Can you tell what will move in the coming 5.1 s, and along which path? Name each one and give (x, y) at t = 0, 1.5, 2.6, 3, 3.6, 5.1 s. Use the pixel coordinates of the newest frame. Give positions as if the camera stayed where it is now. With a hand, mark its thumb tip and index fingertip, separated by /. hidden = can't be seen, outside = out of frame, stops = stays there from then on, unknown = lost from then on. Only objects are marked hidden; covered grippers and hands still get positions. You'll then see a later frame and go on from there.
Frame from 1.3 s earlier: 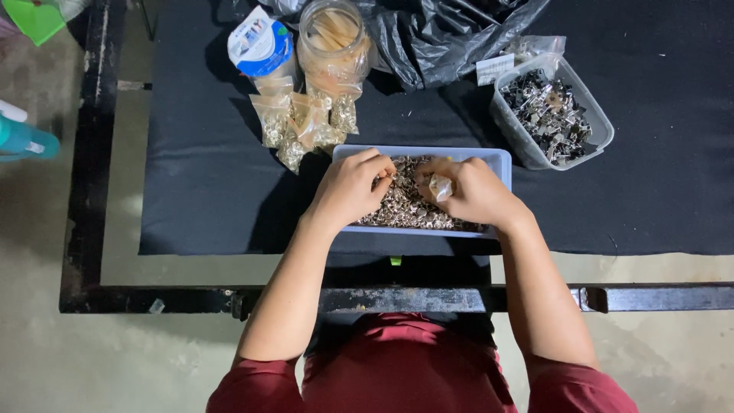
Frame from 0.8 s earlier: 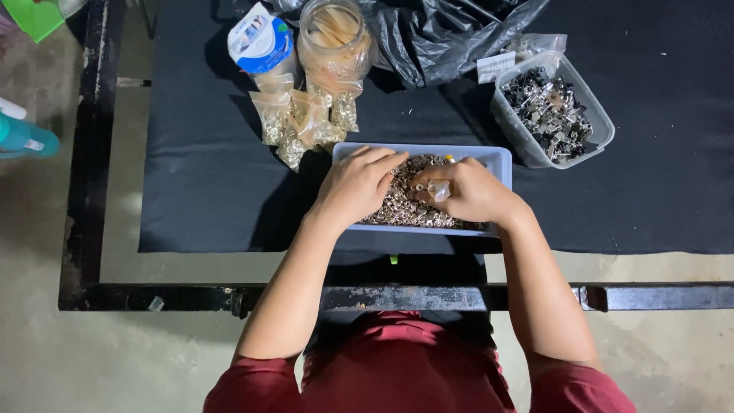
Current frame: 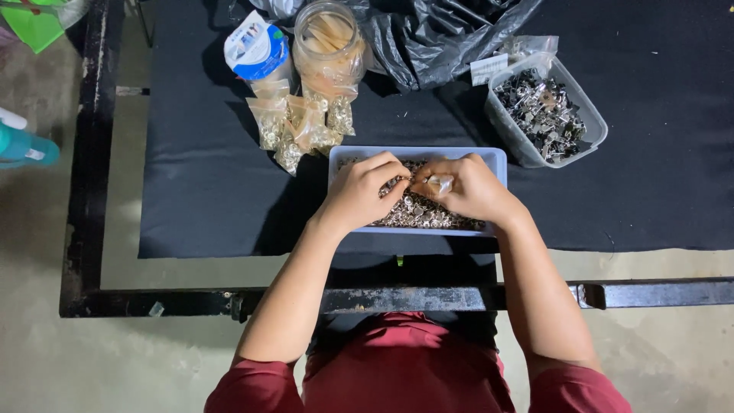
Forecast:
small clear plastic zip bag: (435, 186) (435, 177) (335, 136) (333, 136) (345, 147) (350, 144)
left hand: (405, 179)/(408, 181) (434, 214)/(417, 128) (342, 144)/(350, 138) (343, 145)/(347, 128) (356, 155)/(362, 152) (355, 153)/(356, 131)
right hand: (414, 190)/(414, 178) (418, 180)/(423, 161) (355, 218)/(358, 194) (390, 213)/(398, 201) (364, 220)/(371, 209) (364, 215)/(370, 208)

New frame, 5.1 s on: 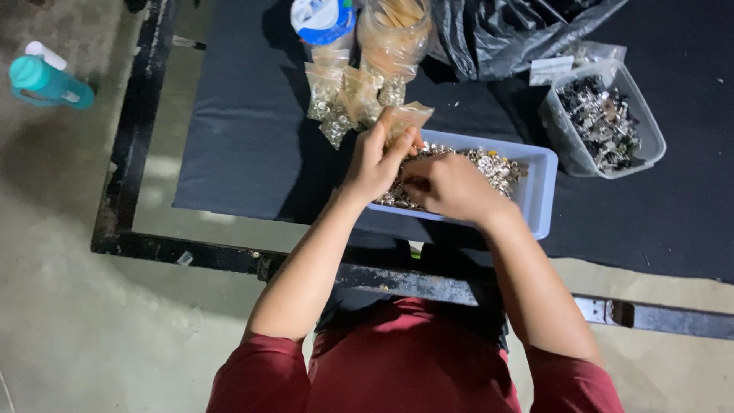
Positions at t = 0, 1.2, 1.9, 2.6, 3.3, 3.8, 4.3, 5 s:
small clear plastic zip bag: (405, 122) (421, 153) (429, 158) (456, 150) (450, 153) (447, 140) (447, 143) (548, 282)
left hand: (409, 131)/(413, 110) (430, 155)/(429, 138) (437, 164)/(430, 150) (471, 157)/(469, 148) (463, 156)/(471, 148) (460, 138)/(465, 131) (461, 147)/(465, 137) (575, 275)/(590, 268)
right hand: (405, 195)/(411, 190) (471, 139)/(473, 132) (460, 203)/(452, 186) (478, 182)/(477, 168) (470, 189)/(467, 173) (485, 170)/(477, 158) (481, 177)/(472, 160) (488, 153)/(489, 140)

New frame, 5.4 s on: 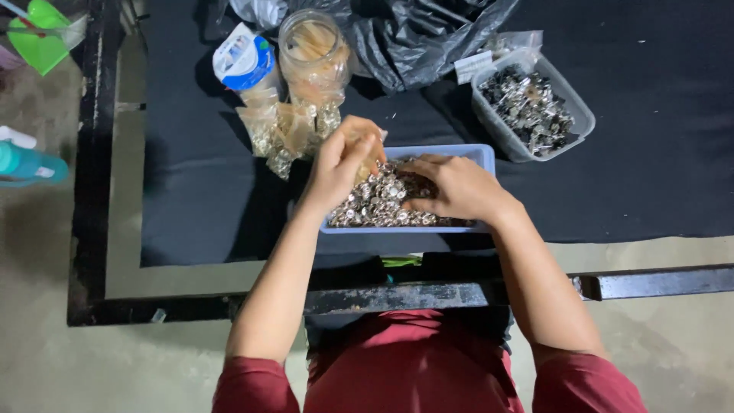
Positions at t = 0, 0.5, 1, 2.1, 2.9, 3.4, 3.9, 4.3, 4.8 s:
small clear plastic zip bag: (365, 151) (371, 156) (375, 158) (382, 163) (381, 168) (377, 161) (363, 153) (337, 138) (334, 136)
left hand: (373, 137)/(384, 132) (386, 157)/(388, 143) (388, 156)/(392, 142) (390, 167)/(397, 152) (392, 171)/(399, 154) (387, 160)/(392, 143) (376, 150)/(380, 134) (354, 136)/(355, 124) (346, 136)/(346, 130)
right hand: (404, 206)/(400, 172) (417, 185)/(410, 178) (414, 182)/(410, 173) (415, 187)/(412, 181) (417, 189)/(420, 183) (408, 213)/(406, 184) (409, 188)/(403, 168) (406, 182)/(406, 181) (374, 168)/(378, 170)

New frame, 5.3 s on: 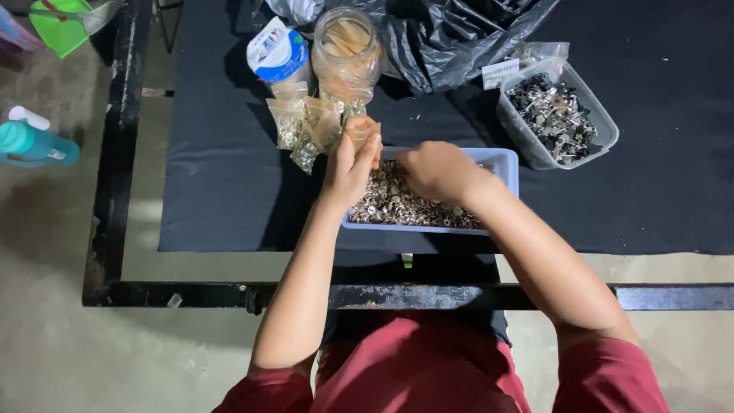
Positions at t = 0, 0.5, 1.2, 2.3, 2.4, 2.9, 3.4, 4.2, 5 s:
small clear plastic zip bag: (362, 134) (351, 140) (353, 142) (350, 143) (350, 143) (379, 165) (395, 173) (395, 180) (396, 186)
left hand: (374, 136)/(379, 133) (359, 139)/(367, 136) (362, 141)/(370, 138) (356, 139)/(367, 136) (356, 140)/(366, 135) (414, 174)/(404, 150) (421, 175)/(414, 160) (420, 172)/(421, 162) (422, 186)/(419, 172)
right hand: (412, 176)/(417, 175) (372, 195)/(376, 184) (362, 216)/(363, 204) (349, 213)/(356, 206) (351, 214)/(356, 209) (420, 163)/(412, 165) (415, 158)/(412, 168) (414, 165)/(414, 169) (418, 183)/(422, 184)

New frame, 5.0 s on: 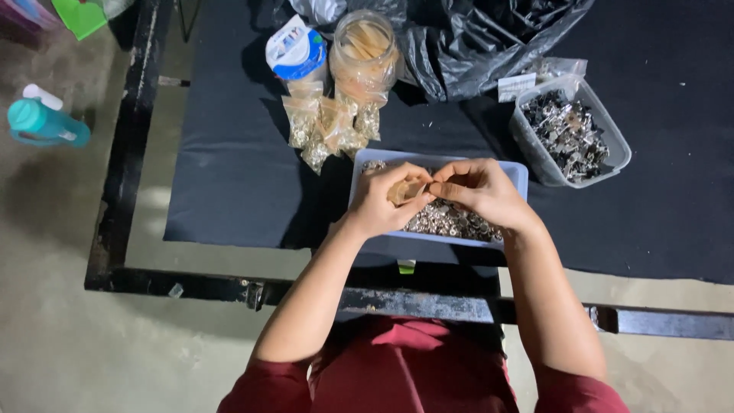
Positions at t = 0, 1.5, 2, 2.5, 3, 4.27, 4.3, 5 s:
small clear plastic zip bag: (406, 192) (412, 190) (415, 190) (420, 191) (415, 192) (387, 158) stops
left hand: (431, 193)/(430, 179) (432, 197)/(431, 185) (409, 202)/(421, 158) (429, 207)/(427, 189) (433, 207)/(425, 190) (403, 154)/(403, 144) stops
right hand: (428, 190)/(432, 192) (439, 190)/(433, 189) (432, 183)/(429, 178) (438, 179)/(436, 178) (429, 184)/(427, 183) (411, 188)/(406, 178) (412, 187)/(406, 177) (418, 178)/(415, 172)

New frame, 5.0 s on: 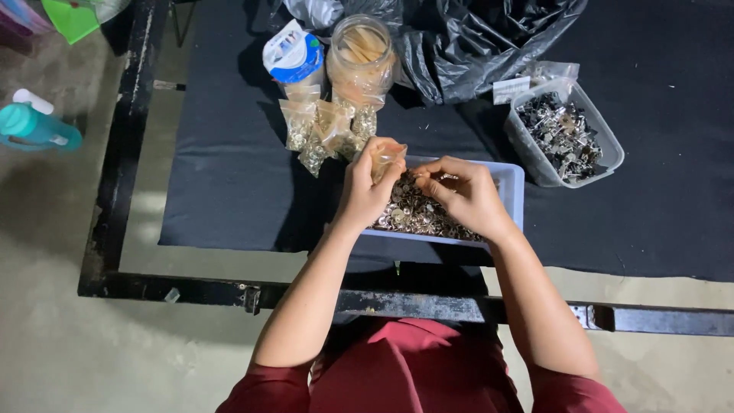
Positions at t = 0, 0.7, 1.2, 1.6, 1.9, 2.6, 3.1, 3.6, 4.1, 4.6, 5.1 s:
small clear plastic zip bag: (387, 161) (369, 151) (409, 174) (507, 198) (545, 207) (522, 209) (530, 198) (536, 198) (531, 198) (529, 201) (518, 200)
left hand: (401, 158)/(401, 147) (385, 148)/(382, 136) (429, 173)/(431, 160) (490, 181)/(488, 160) (497, 227)/(503, 208) (472, 231)/(478, 222) (412, 193)/(418, 196) (467, 209)/(478, 203) (462, 218)/(471, 215) (450, 185)/(458, 182) (460, 186)/(475, 180)
right hand: (417, 180)/(414, 174) (384, 208)/(398, 202) (455, 202)/(447, 182) (498, 195)/(499, 201) (538, 200)/(534, 206) (519, 210)/(516, 219) (519, 193)/(516, 208) (531, 194)/(522, 205) (526, 196)/(519, 209) (524, 197)/(515, 205) (518, 202)/(510, 207)

